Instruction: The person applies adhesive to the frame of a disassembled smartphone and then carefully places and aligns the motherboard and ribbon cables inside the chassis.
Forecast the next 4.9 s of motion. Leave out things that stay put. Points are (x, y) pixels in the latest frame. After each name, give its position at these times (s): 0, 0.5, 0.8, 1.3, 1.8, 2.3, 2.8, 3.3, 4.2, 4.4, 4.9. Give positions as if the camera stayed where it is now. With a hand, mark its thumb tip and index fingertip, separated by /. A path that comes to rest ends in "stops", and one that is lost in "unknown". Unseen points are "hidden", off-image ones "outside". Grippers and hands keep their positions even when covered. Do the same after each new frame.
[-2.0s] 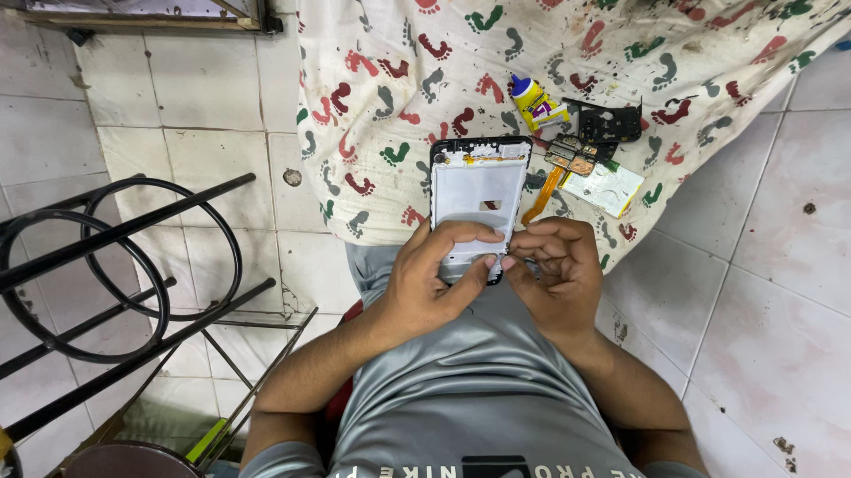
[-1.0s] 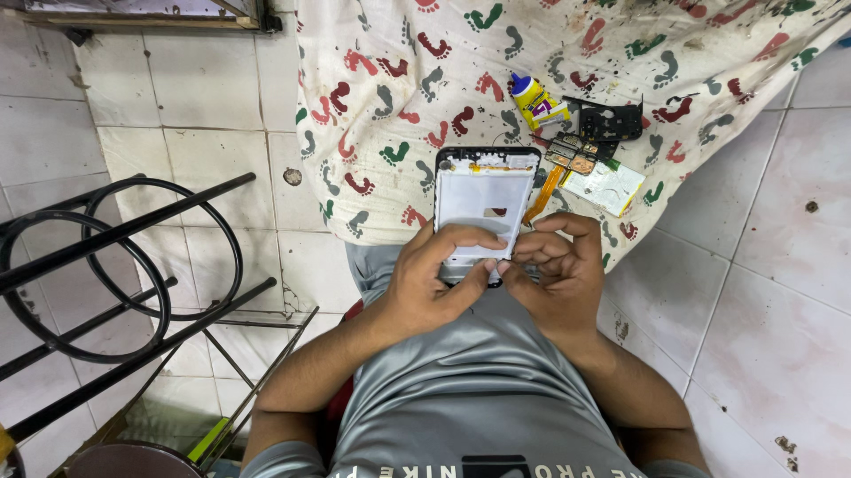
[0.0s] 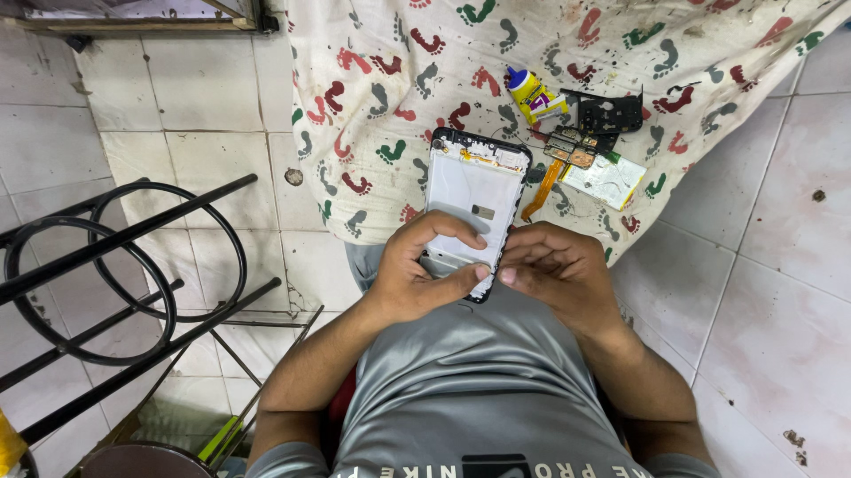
smartphone chassis: (471, 210) (473, 213) (481, 216) (485, 220) (486, 218) (486, 217) (486, 214) (486, 213) (462, 207) (413, 205) (424, 212)
left hand: (480, 272)/(474, 245) (479, 276)/(473, 249) (476, 283)/(473, 253) (477, 283)/(476, 259) (478, 282)/(478, 253) (479, 279)/(480, 252) (478, 279)/(478, 250) (478, 277)/(478, 250) (415, 185)/(399, 127) (400, 159)/(391, 132) (427, 170)/(413, 142)
right hand: (509, 274)/(501, 245) (506, 272)/(503, 258) (509, 278)/(507, 266) (509, 278)/(511, 266) (510, 279)/(511, 263) (509, 281)/(509, 262) (507, 283)/(508, 255) (509, 274)/(509, 256) (490, 254)/(516, 176) (471, 277)/(464, 223) (580, 164)/(589, 140)

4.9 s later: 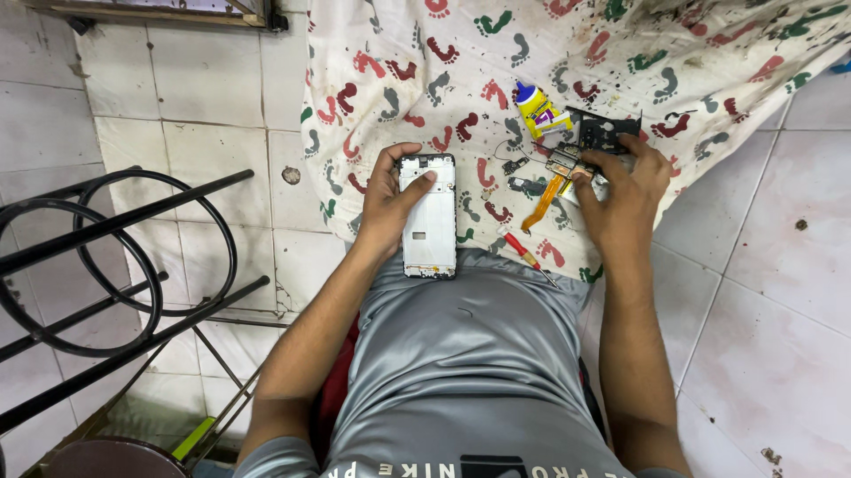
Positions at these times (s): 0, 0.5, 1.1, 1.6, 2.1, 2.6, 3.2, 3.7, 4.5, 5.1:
smartphone chassis: (428, 216) (436, 212) (428, 205) (436, 217) (431, 215) (441, 222) (449, 230) stops
yellow glue tube: (540, 113) (540, 113) (540, 113) (540, 113) (531, 110) (564, 182) (501, 212) (490, 213) (488, 218) (487, 219)
left hand: (433, 176)/(421, 148) (443, 188)/(424, 137) (429, 185)/(412, 138) (439, 194)/(421, 147) (436, 191)/(415, 144) (445, 199)/(425, 150) (452, 217)/(434, 167) stops
right hand: (582, 178)/(592, 156) (517, 189)/(521, 155) (499, 213)/(495, 190) (547, 198)/(544, 160) (553, 136)/(547, 125) (568, 201)/(585, 192) (500, 220)/(517, 194) (507, 224)/(507, 196) (496, 225)/(506, 204) (508, 228)/(505, 206)

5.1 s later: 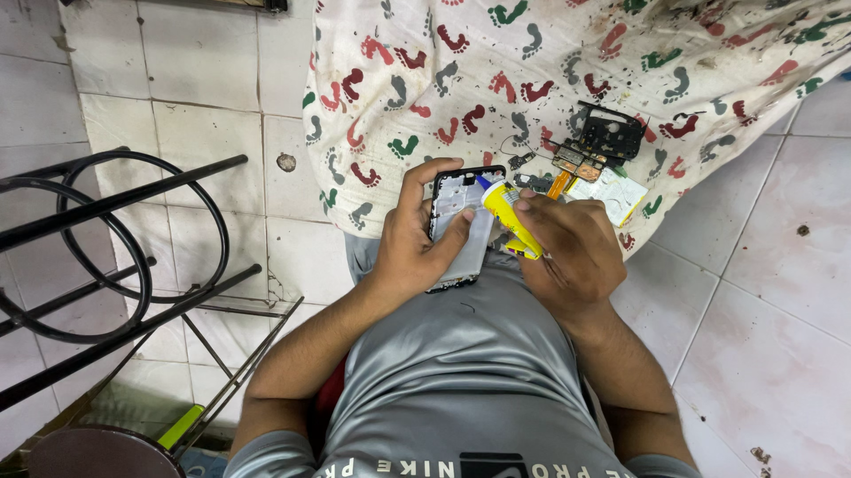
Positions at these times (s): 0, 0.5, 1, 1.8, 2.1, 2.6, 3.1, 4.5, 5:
smartphone chassis: (461, 227) (462, 226) (462, 226) (432, 201) (436, 203) (446, 210) (453, 221) (467, 232) (465, 236)
yellow glue tube: (508, 214) (508, 219) (503, 217) (528, 102) stops
tiny earpiece speaker: hidden hidden hidden hidden hidden (489, 183) (505, 164) (500, 205) (488, 202)
left hand: (467, 215)/(454, 162) (466, 214)/(453, 163) (466, 215)/(456, 163) (437, 179)/(414, 131) (440, 180)/(419, 132) (449, 190)/(430, 137) (458, 204)/(440, 147) (472, 220)/(461, 163) (474, 226)/(463, 168)
right hand: (522, 223)/(523, 201) (509, 231)/(521, 204) (509, 225)/(518, 202) (538, 129)/(546, 106) (481, 196)/(483, 180) (489, 201)/(486, 178) (511, 186)/(507, 164) (511, 205)/(505, 191) (500, 203)/(492, 189)

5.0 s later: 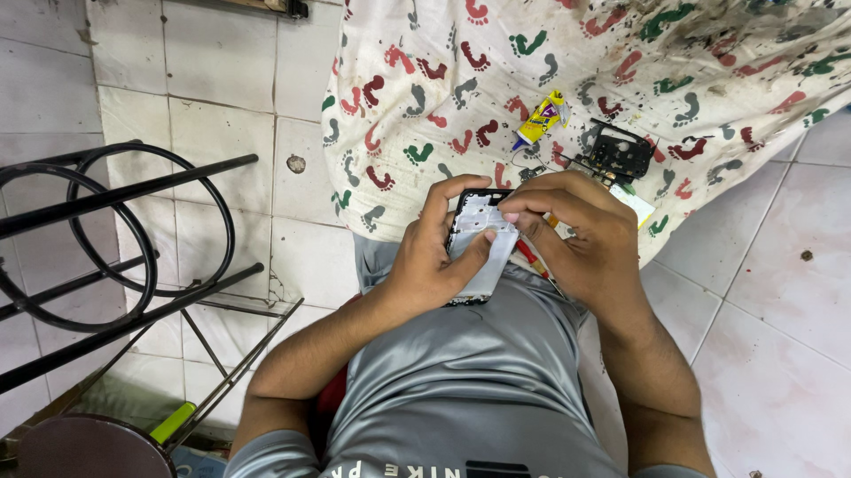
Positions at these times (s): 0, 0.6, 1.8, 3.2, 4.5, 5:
smartphone chassis: (479, 246) (480, 245) (479, 247) (496, 253) stops
tiny earpiece speaker: (504, 214) (492, 199) (495, 205) hidden hidden hidden
left hand: (488, 236)/(480, 179) (488, 236)/(480, 177) (488, 239)/(481, 181) (502, 263)/(504, 209) (507, 263)/(511, 210) (509, 268)/(513, 216)
right hand: (516, 215)/(509, 201) (503, 208)/(498, 185) (506, 212)/(504, 184) (528, 236)/(518, 216) (522, 243)/(523, 216) (529, 251)/(526, 223)

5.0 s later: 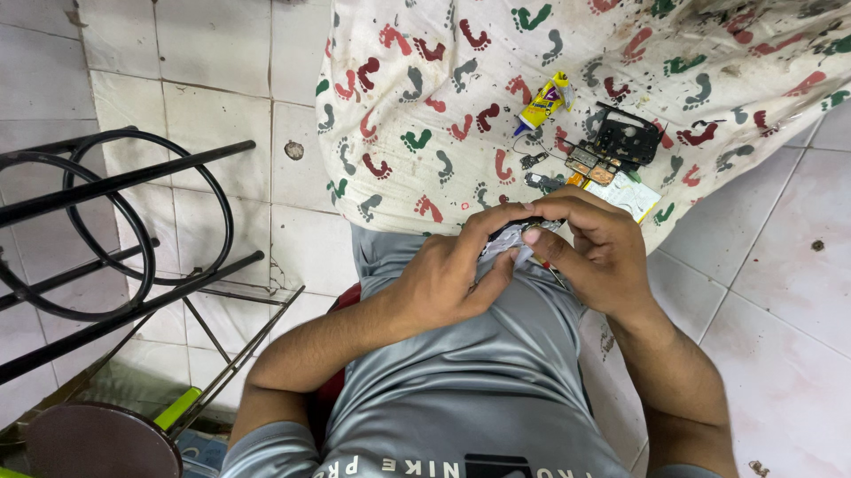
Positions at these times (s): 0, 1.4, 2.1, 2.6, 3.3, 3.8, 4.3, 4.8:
smartphone chassis: (503, 246) (509, 246) (511, 247) (510, 249) (477, 231) (479, 234) stops
yellow glue tube: (543, 104) (543, 104) (543, 104) (543, 104) (543, 104) (602, 121) (622, 200) (591, 205)
tiny earpiece speaker: hidden hidden hidden hidden (484, 170) (486, 178) (489, 183) (492, 187)
left hand: (510, 258)/(515, 205) (509, 261)/(518, 207) (513, 260)/(523, 210) (515, 261)/(523, 212) (484, 208)/(474, 146) (485, 215)/(473, 152) (487, 222)/(476, 159) (487, 227)/(479, 165)
right hand: (531, 240)/(529, 212) (526, 244)/(530, 213) (526, 243)/(531, 212) (534, 242)/(531, 218) (555, 110)/(576, 55) (638, 97)/(617, 101) (638, 209)/(656, 190) (584, 212)/(617, 201)

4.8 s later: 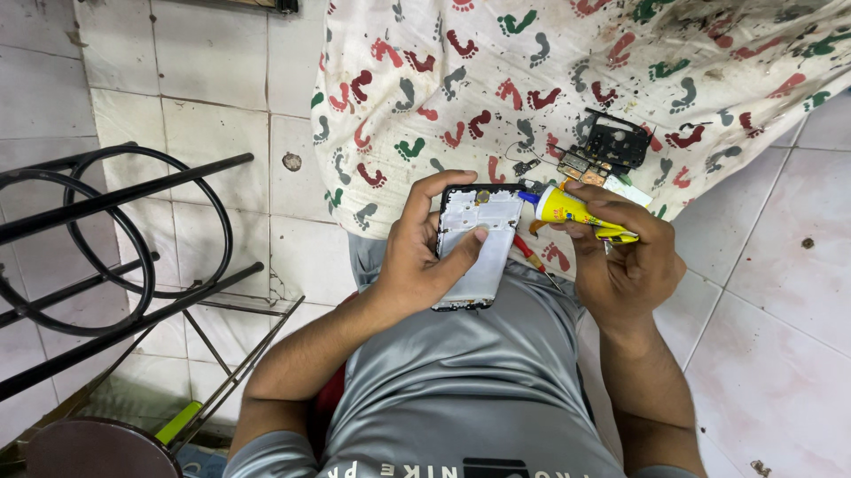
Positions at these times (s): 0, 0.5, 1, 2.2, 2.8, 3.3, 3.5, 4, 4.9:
smartphone chassis: (476, 246) (477, 247) (475, 246) (464, 227) (453, 203) (449, 207) (445, 205) (443, 203) (420, 191)
yellow glue tube: (576, 212) (571, 218) (563, 222) (604, 192) (496, 111) stops
motherboard with orange ribbon cable: (584, 167) (584, 167) (584, 167) (584, 167) (584, 167) (610, 149) (604, 126) (558, 181) hidden
black plastic motherboard cover: (617, 141) (617, 141) (617, 141) (617, 141) (615, 141) (631, 131) (635, 127) (604, 142) (604, 142)
tiny earpiece speaker: (483, 197) (485, 198) (483, 196) (466, 178) (450, 147) (445, 152) (440, 150) (434, 150) (405, 137)
left hand: (479, 235)/(469, 175) (480, 237)/(470, 176) (480, 234)/(468, 176) (466, 215)/(449, 162) (458, 184)/(435, 132) (453, 186)/(430, 136) (447, 187)/(422, 137) (444, 185)/(419, 135) (420, 171)/(388, 121)
right hand: (573, 219)/(604, 207) (564, 219)/(599, 217) (559, 224)/(588, 228) (594, 194)/(630, 193) (625, 143)/(632, 125) (605, 161)/(617, 145) (631, 130)/(637, 123) (581, 181)/(586, 172) (470, 215)/(466, 202)

